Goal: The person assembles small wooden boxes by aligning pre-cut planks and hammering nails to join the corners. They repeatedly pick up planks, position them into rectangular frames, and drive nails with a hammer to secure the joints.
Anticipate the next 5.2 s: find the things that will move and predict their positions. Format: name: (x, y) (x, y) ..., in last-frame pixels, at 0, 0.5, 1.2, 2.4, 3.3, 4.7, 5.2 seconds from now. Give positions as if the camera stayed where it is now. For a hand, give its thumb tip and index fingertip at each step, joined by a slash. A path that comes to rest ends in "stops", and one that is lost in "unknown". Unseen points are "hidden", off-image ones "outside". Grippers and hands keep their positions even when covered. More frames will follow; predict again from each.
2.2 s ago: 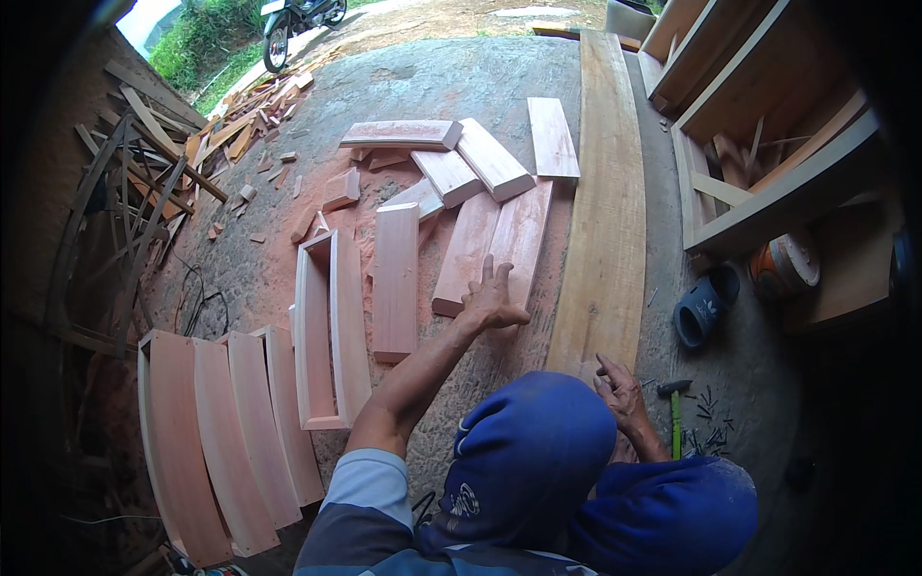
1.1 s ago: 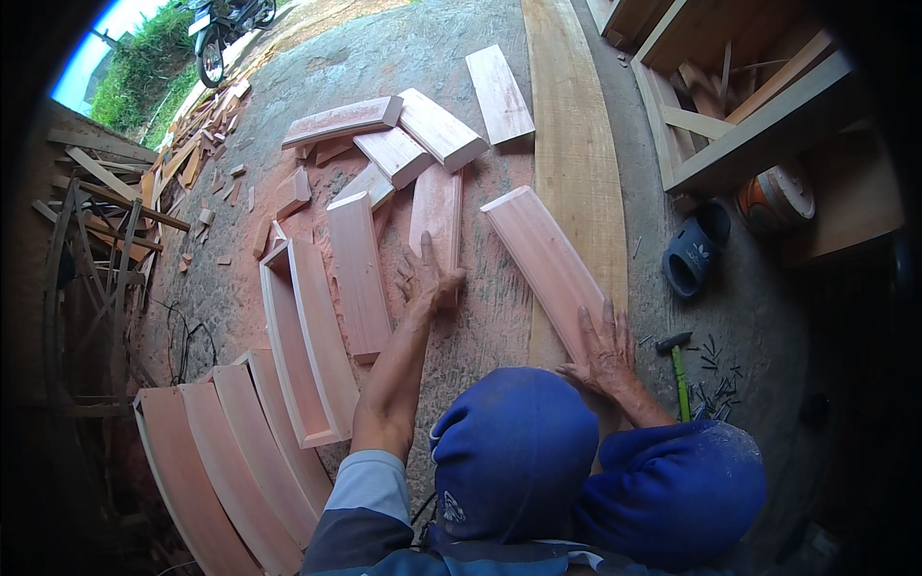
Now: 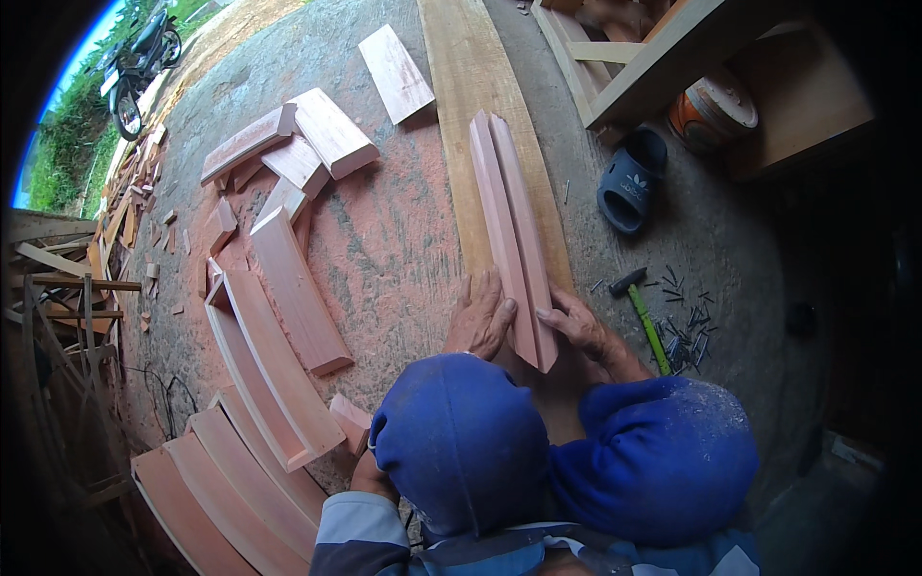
long pink plank with orange stain: (501, 242) (495, 244) (503, 236) (470, 242) (417, 218) stops
long pink bevelled plank: (300, 292) (300, 292) (300, 292) (300, 292) (319, 285) (377, 301) (377, 301)
short pink bevelled wood block: hidden hidden hidden hidden (208, 277) (229, 263) (232, 246)
left hand: (505, 306)/(489, 263) (511, 223)/(485, 194) (518, 140)/(495, 110) (466, 251)/(457, 224) (353, 300)/(291, 290) (248, 274)/(236, 263) (250, 252)/(220, 235)
right hand: (541, 313)/(536, 270) (529, 380)/(527, 309) (522, 360)/(524, 319) (534, 268)/(527, 263) (512, 205)/(507, 154) (338, 263)/(337, 238) (338, 261)/(336, 238)

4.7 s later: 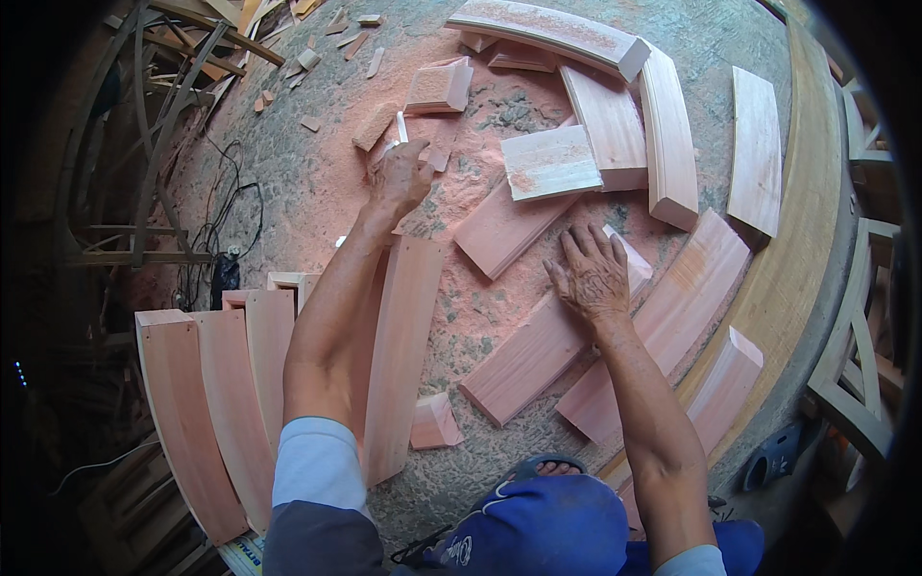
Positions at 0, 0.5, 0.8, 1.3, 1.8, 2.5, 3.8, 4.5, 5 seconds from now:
short pink bevelled wood block: (418, 144) (434, 124) (421, 102) (439, 93) (507, 103) (579, 383) (696, 464) (643, 461) (663, 536)
short pink bevelled wood block: (439, 85) (439, 85) (439, 85) (465, 84) (464, 80) (560, 358) (680, 460) (615, 449) (603, 511)
left hand: (431, 174)/(423, 146) (453, 150)/(424, 94) (450, 81)/(405, 76) (452, 77)/(436, 97) (485, 87)/(472, 74) (582, 379)/(566, 289) (740, 414)/(748, 349) (662, 378)/(687, 363) (651, 380)/(724, 403)
right hand: (550, 265)/(568, 234) (554, 268)/(569, 237) (556, 268)/(571, 236) (554, 276)/(569, 240) (550, 262)/(565, 230) (589, 350)/(611, 311) (738, 491)/(740, 373) (605, 500)/(708, 353) (633, 560)/(678, 536)

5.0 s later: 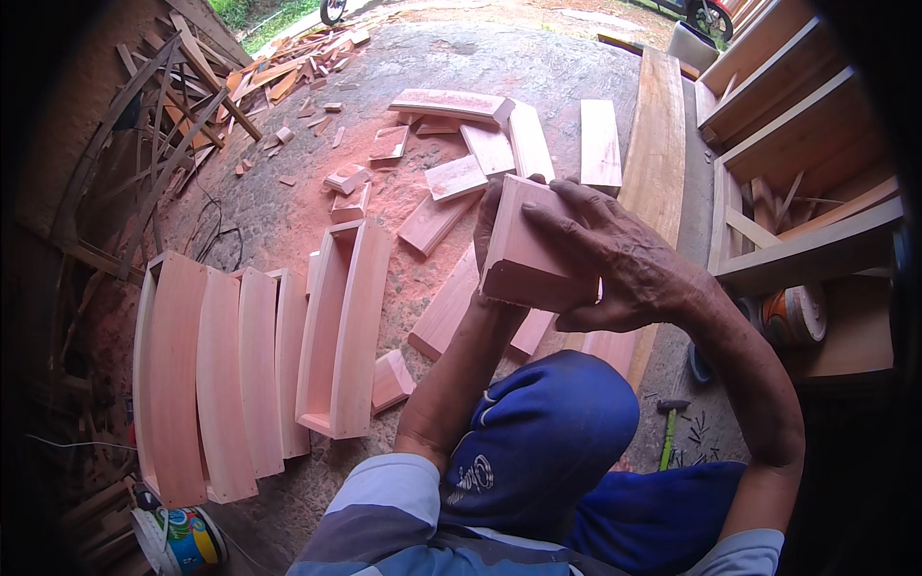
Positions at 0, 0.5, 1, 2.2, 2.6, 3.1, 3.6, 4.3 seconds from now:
long pink bevelled plank: (611, 346) (611, 346) (611, 346) (611, 346) (611, 346) (611, 346) (623, 309) (682, 232)
short pink bevelled wood block: (547, 248) (559, 261) (561, 273) (581, 256) (541, 301) (579, 301) (557, 302) (607, 338)
short pink bevelled wood block: (497, 242) (516, 254) (525, 272) (488, 291) (442, 309) stops
left hand: (495, 186)/(537, 181) (528, 190)/(572, 193) (532, 206)/(583, 198) (504, 251)/(500, 236) (523, 301)/(530, 268) (562, 292)/(564, 276) (532, 297)/(538, 279) (579, 348)/(593, 327)
right hand: (565, 324)/(533, 207) (575, 334)/(550, 217) (573, 337)/(556, 262) (572, 314)/(609, 212) (574, 312)/(534, 309) (605, 330)/(600, 254) (587, 407)/(568, 381) (653, 331)/(635, 336)

